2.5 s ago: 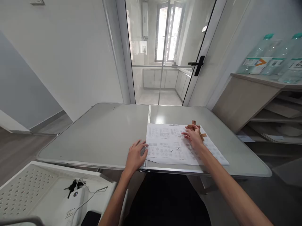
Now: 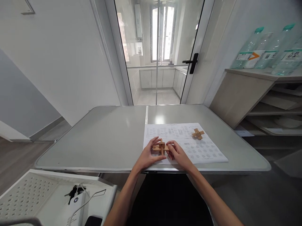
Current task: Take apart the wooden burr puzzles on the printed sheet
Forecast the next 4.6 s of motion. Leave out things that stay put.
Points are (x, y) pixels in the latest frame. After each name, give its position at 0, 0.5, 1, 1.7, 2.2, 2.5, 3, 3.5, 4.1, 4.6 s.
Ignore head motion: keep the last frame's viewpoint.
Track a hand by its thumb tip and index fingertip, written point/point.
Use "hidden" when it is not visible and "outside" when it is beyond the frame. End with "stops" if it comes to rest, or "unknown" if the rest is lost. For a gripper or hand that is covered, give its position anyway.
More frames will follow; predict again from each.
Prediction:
left hand: (166, 158)/(160, 137) (166, 159)/(161, 140) (166, 159)/(162, 141) (166, 158)/(162, 140) (159, 145)/(160, 145) (159, 145)/(159, 147) (161, 148)/(159, 143) (167, 162)/(163, 141) (160, 149)/(161, 141) (157, 146)/(160, 142)

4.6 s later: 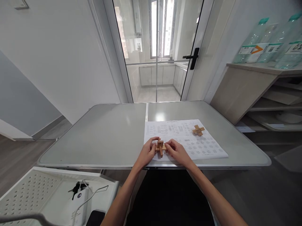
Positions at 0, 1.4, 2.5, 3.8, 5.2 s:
darker wooden flat-slat burr puzzle: (160, 148) (159, 148) (161, 147) (154, 142) (163, 147)
left hand: (157, 143)/(160, 139) (167, 159)/(161, 138) (160, 145)/(159, 147) (151, 137)/(151, 139) (160, 145)/(161, 148)
right hand: (165, 144)/(167, 148) (165, 144)/(165, 147) (162, 154)/(164, 138) (160, 157)/(160, 142) (161, 156)/(165, 138)

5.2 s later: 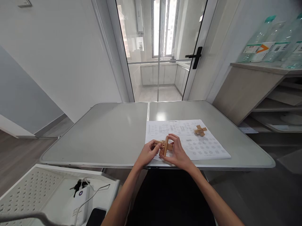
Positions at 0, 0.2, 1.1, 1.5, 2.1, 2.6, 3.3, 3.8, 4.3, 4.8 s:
left hand: (162, 144)/(163, 147) (162, 144)/(163, 148) (160, 142)/(160, 148) (158, 141)/(159, 146) stops

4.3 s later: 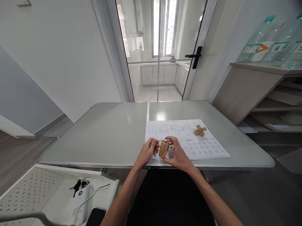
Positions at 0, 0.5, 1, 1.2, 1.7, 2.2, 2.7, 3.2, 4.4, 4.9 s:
left hand: (157, 140)/(159, 146) (156, 139)/(158, 146) (156, 139)/(157, 145) (156, 139)/(157, 145) (155, 139)/(156, 145) (153, 137)/(153, 144) (155, 138)/(155, 144) (158, 142)/(156, 139) (160, 144)/(159, 136) (164, 146)/(163, 138)
right hand: (164, 156)/(165, 140) (165, 156)/(166, 139) (165, 157)/(166, 139) (165, 157)/(166, 139) (164, 155)/(167, 139) (164, 153)/(169, 136) (163, 152)/(168, 137) (163, 152)/(167, 139) (162, 149)/(167, 138) (163, 149)/(167, 138)

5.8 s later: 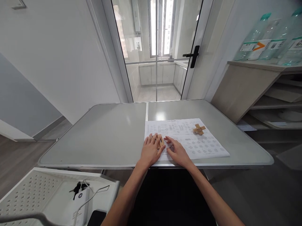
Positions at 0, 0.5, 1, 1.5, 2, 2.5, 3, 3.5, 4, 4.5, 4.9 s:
darker wooden flat-slat burr puzzle: (160, 143) (152, 129) stops
lighter wooden cross burr puzzle: (199, 129) (199, 129) (199, 129) (199, 129) (199, 129) (185, 133) (167, 145) (167, 146) stops
left hand: (164, 146)/(163, 136) (159, 132)/(157, 125) (155, 124)/(152, 121) (144, 122)/(143, 121) (145, 123)/(144, 121) (161, 134)/(163, 132) (171, 150)/(170, 143) (170, 153)/(167, 141) (169, 152)/(164, 140) stops
right hand: (169, 149)/(165, 138) (169, 148)/(165, 139) (170, 148)/(165, 139) (184, 135)/(184, 128) (194, 134)/(196, 126) (186, 138)/(188, 136) (171, 152)/(173, 151) (171, 148)/(170, 147) stops

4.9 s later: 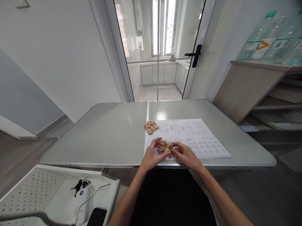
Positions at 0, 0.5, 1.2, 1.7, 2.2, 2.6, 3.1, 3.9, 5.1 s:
lighter wooden cross burr puzzle: (166, 147) (166, 147) (166, 146) (166, 146) (165, 146) (166, 145) (164, 142) (163, 142) (166, 144)
left hand: (170, 153)/(163, 139) (170, 152)/(163, 140) (170, 152)/(167, 142) (170, 151)/(166, 141) (170, 152)/(167, 149) (165, 146)/(168, 151) (159, 141)/(162, 145) (157, 140)/(158, 139) (165, 146)/(167, 142)
right hand: (171, 149)/(169, 147) (171, 149)/(170, 147) (172, 150)/(170, 146) (172, 149)/(171, 146) (171, 150)/(171, 148) (167, 154)/(167, 150) (167, 153)/(167, 149) (168, 147)/(172, 147) (169, 149)/(166, 149)

